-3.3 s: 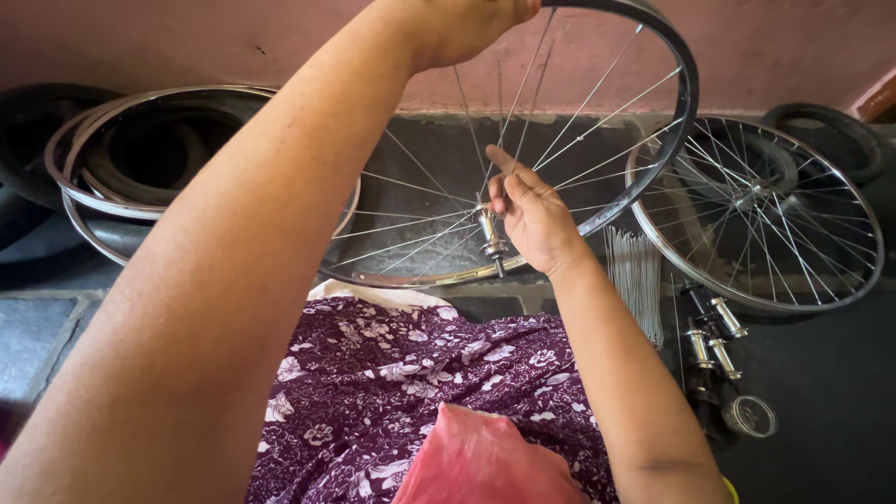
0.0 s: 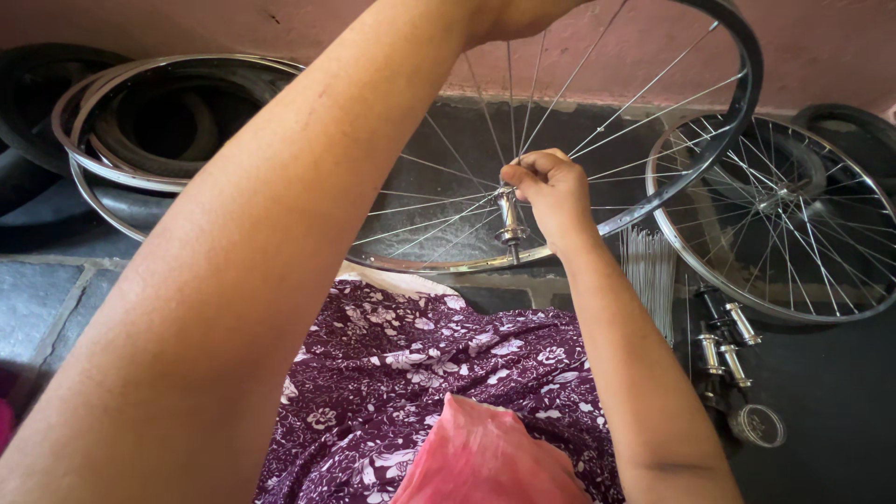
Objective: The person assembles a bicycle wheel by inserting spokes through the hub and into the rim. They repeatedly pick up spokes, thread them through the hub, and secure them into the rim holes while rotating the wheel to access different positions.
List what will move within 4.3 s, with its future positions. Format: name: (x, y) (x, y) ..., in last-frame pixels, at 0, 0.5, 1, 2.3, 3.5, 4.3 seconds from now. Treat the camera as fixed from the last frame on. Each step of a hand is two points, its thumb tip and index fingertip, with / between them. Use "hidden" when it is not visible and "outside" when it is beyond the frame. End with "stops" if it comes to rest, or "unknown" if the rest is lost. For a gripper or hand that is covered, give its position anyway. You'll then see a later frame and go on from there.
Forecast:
partly laced bicycle wheel: hidden hidden (501, 197) (465, 185) (444, 176) (451, 140)
right hand: (504, 174)/(509, 173) (520, 178)/(522, 179) (529, 164)/(529, 171) (484, 178)/(475, 167) (574, 297)/(581, 290) (523, 272)/(520, 269)

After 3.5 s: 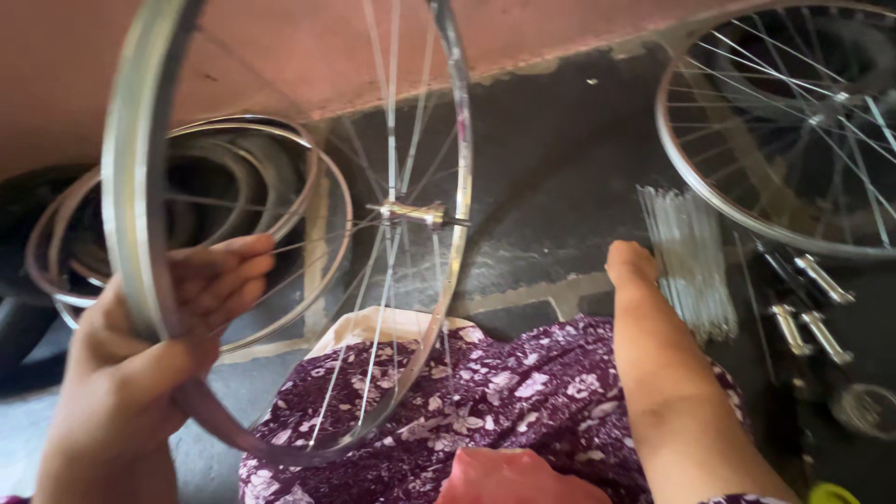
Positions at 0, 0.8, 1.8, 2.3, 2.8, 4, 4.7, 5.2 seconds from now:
partly laced bicycle wheel: (399, 213) (402, 162) (448, 200) (444, 202) (429, 208) (418, 220) stops
small spoke nipple: hidden (539, 266) (488, 391) (508, 407) (596, 297) (493, 257) stops
left hand: (196, 347)/(222, 254) (328, 108)/(337, 62) (512, 235)/(531, 228) (504, 257)/(507, 258) (501, 241)/(510, 241) (498, 226)/(511, 221) (500, 235)/(523, 228) (489, 253)/(506, 236)
right hand: (608, 266)/(616, 256) (540, 264)/(536, 260) (496, 392)/(488, 383) (513, 405)/(505, 398) (595, 310)/(587, 294) (507, 265)/(495, 254) (519, 283)/(502, 266) (530, 351)/(561, 309)

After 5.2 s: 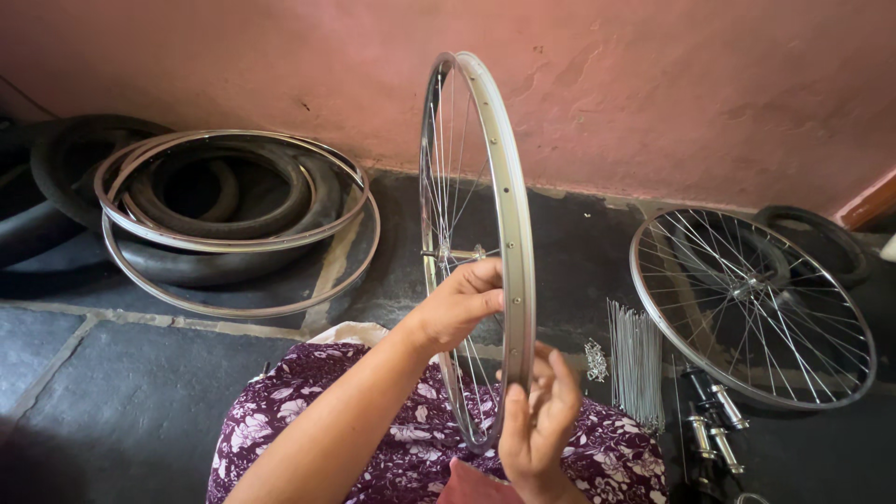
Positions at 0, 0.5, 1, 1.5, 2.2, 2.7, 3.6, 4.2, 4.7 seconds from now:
partly laced bicycle wheel: (462, 253) (461, 253) (464, 251) (464, 252) (444, 245) (446, 260) (446, 269) (453, 262) (429, 237)
steel spoke: hidden hidden hidden hidden hidden hidden hidden (617, 255) (510, 284)
left hand: (506, 298)/(520, 291) (504, 299)/(519, 291) (506, 303)/(514, 298) (502, 297)/(516, 294) (434, 299)/(426, 255) (335, 396)/(337, 337) (298, 406)/(299, 355) (315, 372)/(322, 317) (273, 293)/(281, 238)
right hand: (516, 386)/(554, 351) (510, 407)/(533, 373) (510, 406)/(530, 372) (506, 407)/(526, 374) (418, 413)/(425, 360) (579, 388)/(584, 371) (629, 423)/(637, 422) (625, 345)/(624, 345) (556, 357)/(552, 344)

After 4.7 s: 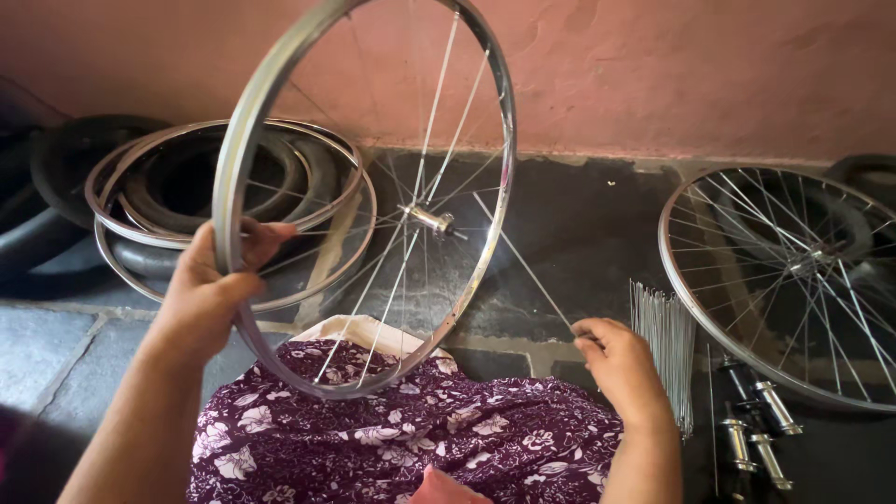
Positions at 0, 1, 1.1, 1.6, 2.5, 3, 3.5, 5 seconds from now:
partly laced bicycle wheel: (423, 217) (410, 221) (412, 222) (436, 238) (460, 245) (448, 247) (446, 248) (435, 236)
steel spoke: (525, 263) (491, 278) (491, 276) (465, 240) (468, 241) (424, 224) (392, 211) hidden
left hand: (258, 286)/(261, 227) (235, 311)/(234, 249) (237, 314)/(237, 253) (280, 355)/(283, 301) (426, 204)/(430, 202) (383, 178)/(386, 183) (327, 154)/(334, 157) (371, 151)/(399, 138)
right hand: (577, 342)/(573, 328) (558, 336)/(552, 325) (551, 331)/(548, 320) (529, 293)/(532, 277) (476, 278)/(492, 246) (458, 278)/(489, 241) (456, 278)/(478, 247) (464, 236)/(465, 235)

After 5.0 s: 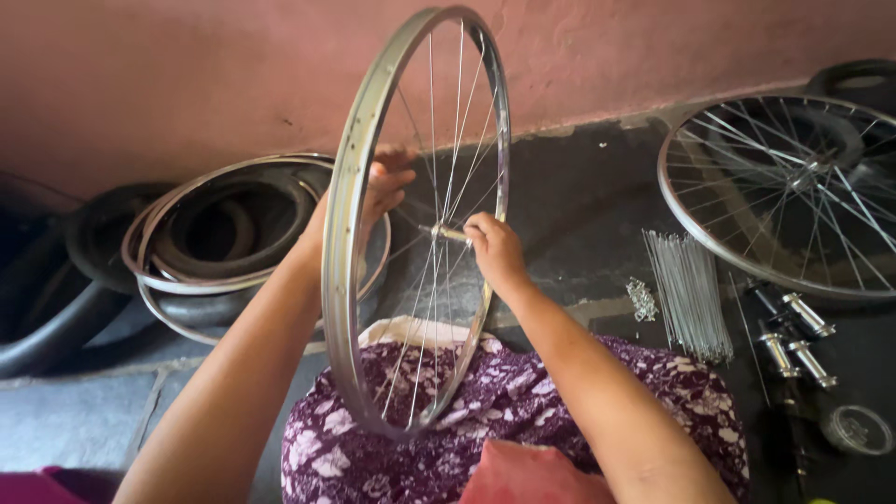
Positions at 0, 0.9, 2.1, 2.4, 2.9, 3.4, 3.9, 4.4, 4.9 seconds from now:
partly laced bicycle wheel: (445, 232) (463, 240) (450, 225) (447, 225) (444, 226) (479, 228) (468, 225) (452, 231) (446, 236)
small spoke nipple: hidden hidden hidden hidden (556, 335) (498, 412) (494, 419) (526, 400) (509, 249)
left hand: (372, 165)/(394, 148) (348, 303)/(361, 262) (332, 269)/(365, 207) (341, 276)/(374, 210) (449, 248)/(456, 226) (497, 256)/(520, 226) (523, 243)/(529, 245) (505, 249)/(512, 249) (501, 244)/(514, 236)
right hand: (470, 228)/(471, 226) (516, 249)/(524, 223) (655, 323)/(660, 316) (650, 319)/(657, 311) (578, 328)/(577, 325) (500, 424)/(503, 411) (496, 426)/(498, 413) (539, 401)/(540, 391) (525, 254)/(518, 241)

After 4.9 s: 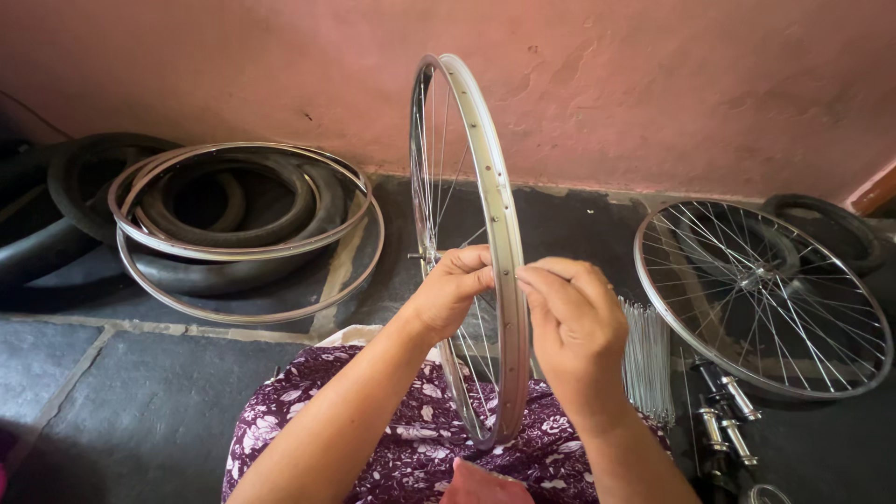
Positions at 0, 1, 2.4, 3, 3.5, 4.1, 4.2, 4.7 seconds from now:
partly laced bicycle wheel: (455, 255) (454, 255) (455, 254) (454, 253) (442, 238) (448, 252) (446, 255) (444, 269)
small spoke nipple: (517, 277) hidden (501, 296) (502, 298) hidden hidden hidden hidden
left hand: (500, 274)/(512, 270) (492, 274)/(505, 264) (493, 291)/(507, 282) (496, 293)/(510, 289) (435, 271)/(424, 230) (360, 355)/(354, 283) (340, 366)/(333, 298) (297, 404)/(293, 341)
right hand: (529, 285)/(527, 272) (507, 288)/(502, 273) (481, 406)/(526, 365) (478, 406)/(520, 361) (410, 378)/(432, 325) (441, 375)/(431, 353) (494, 347)/(491, 331) (617, 374)/(619, 377)

